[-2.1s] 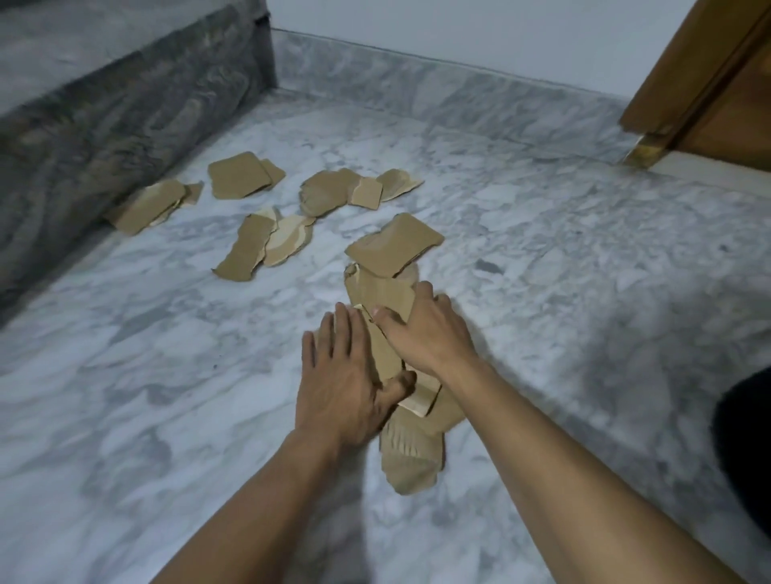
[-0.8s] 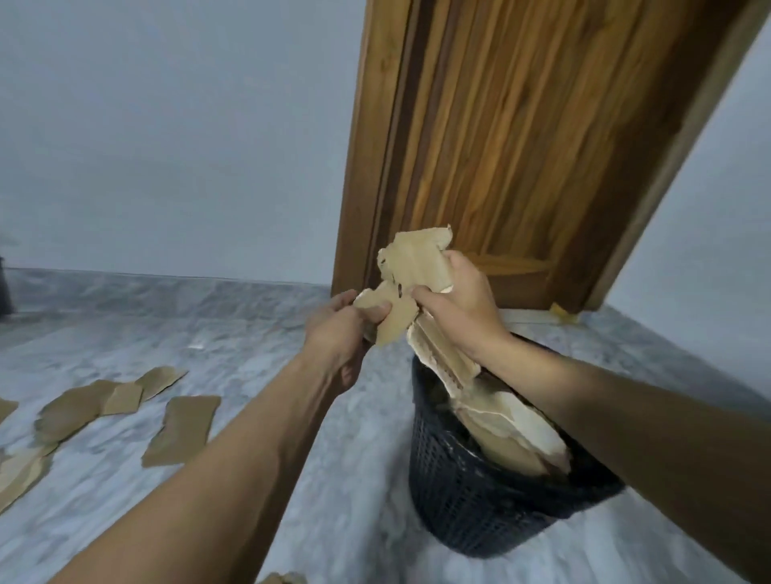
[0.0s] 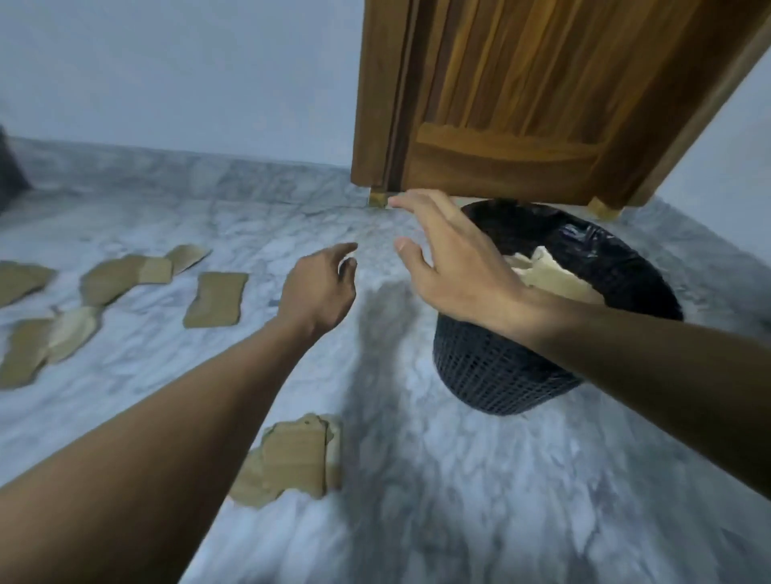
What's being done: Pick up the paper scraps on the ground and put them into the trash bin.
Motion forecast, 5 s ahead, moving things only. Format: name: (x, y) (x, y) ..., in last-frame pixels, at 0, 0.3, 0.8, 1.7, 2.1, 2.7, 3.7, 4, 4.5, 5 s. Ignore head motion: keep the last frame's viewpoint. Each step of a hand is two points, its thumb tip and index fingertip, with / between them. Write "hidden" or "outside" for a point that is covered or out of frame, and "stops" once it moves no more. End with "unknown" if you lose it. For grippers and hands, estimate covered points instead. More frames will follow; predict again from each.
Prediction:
bunch of brown and cream cardboard scraps: (46, 341) (46, 341) (33, 327) (31, 350) (79, 401) (103, 397) (148, 417) (156, 416) (174, 423) (329, 196)
bunch of flat brown cardboard scraps: (289, 460) (289, 460) (209, 328) (152, 296) (211, 354) (244, 353) (312, 430) (292, 473) (313, 436) (461, 213)
overlapping broad brown cardboard scraps: (111, 279) (111, 279) (111, 279) (58, 283) (109, 330) (115, 325) stops
left hand: (350, 256)/(352, 240) (194, 344)/(193, 325) (53, 310)/outside (44, 302)/(30, 293) (105, 359)/(79, 352) (149, 386)/(103, 356) (180, 421)/(123, 419) (186, 428)/(133, 409) (210, 421)/(157, 413) (338, 160)/(310, 165)
right hand: (403, 233)/(395, 195) (251, 428)/(284, 359) (175, 327)/(207, 277) (83, 310)/(96, 284) (145, 360)/(159, 312) (181, 355)/(206, 318) (288, 414)/(315, 383) (292, 539)/(292, 425) (302, 446)/(315, 390) (479, 184)/(461, 152)

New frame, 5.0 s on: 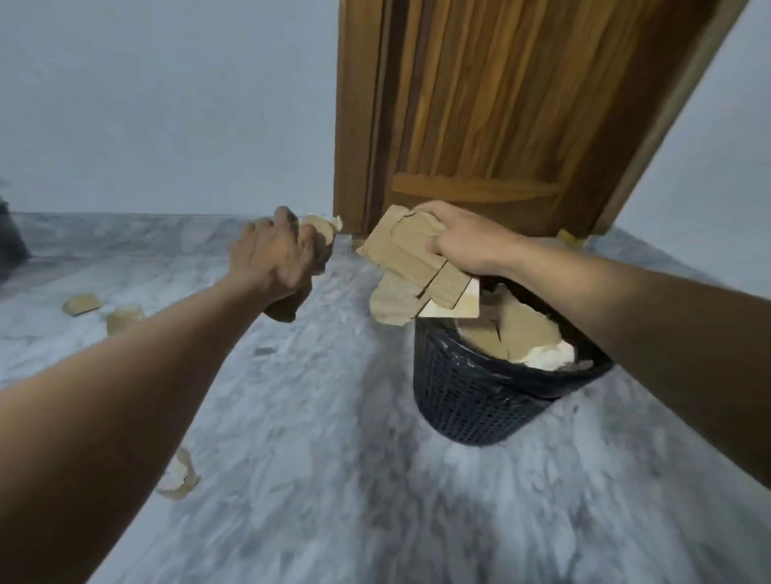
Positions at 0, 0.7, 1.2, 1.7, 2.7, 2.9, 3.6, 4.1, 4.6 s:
bunch of brown and cream cardboard scraps: (301, 259) (475, 313) hidden hidden hidden hidden hidden hidden hidden
bunch of flat brown cardboard scraps: (416, 265) (535, 337) hidden hidden hidden hidden hidden hidden hidden
overlapping broad brown cardboard scraps: (107, 384) (107, 384) (107, 384) (75, 384) (43, 385) (46, 388) (180, 466) (184, 495) (216, 469)
bunch of small pale cardboard scraps: (114, 315) (114, 315) (114, 315) (114, 315) (140, 330) (174, 350) (294, 424) (295, 436) (323, 382)
left hand: (308, 227)/(286, 230) (364, 243)/(362, 235) (122, 395)/(113, 377) (78, 379)/(53, 371) (88, 368)/(25, 360) (92, 378)/(39, 368) (208, 451)/(155, 413) (207, 474)/(150, 448) (217, 446)/(202, 415)
right hand: (430, 239)/(414, 212) (481, 222)/(478, 210) (212, 396)/(225, 361) (160, 361)/(174, 336) (87, 332)/(101, 321) (120, 351)/(121, 338) (227, 442)/(260, 408) (258, 452)/(282, 421) (327, 398)/(299, 384)

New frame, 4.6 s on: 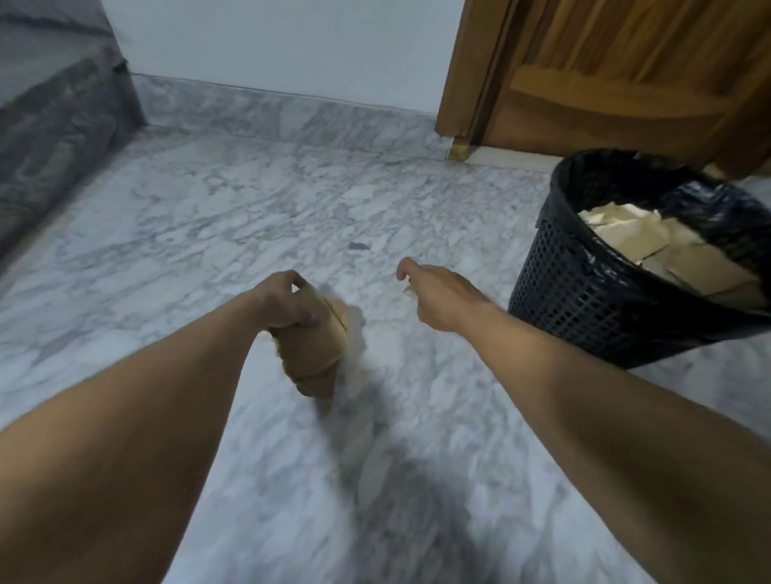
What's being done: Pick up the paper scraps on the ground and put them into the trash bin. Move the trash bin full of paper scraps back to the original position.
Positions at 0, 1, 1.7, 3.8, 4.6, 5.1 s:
black mesh trash bin: (638, 259) (607, 277) (590, 221) hidden hidden hidden
overlapping broad brown cardboard scraps: (313, 343) (561, 223) stops
bunch of small pale cardboard scraps: (412, 287) (632, 243) stops
left hand: (323, 321)/(307, 291) (581, 172)/(570, 129) (536, 143)/(551, 109) unknown
right hand: (431, 297)/(404, 278) outside outside unknown

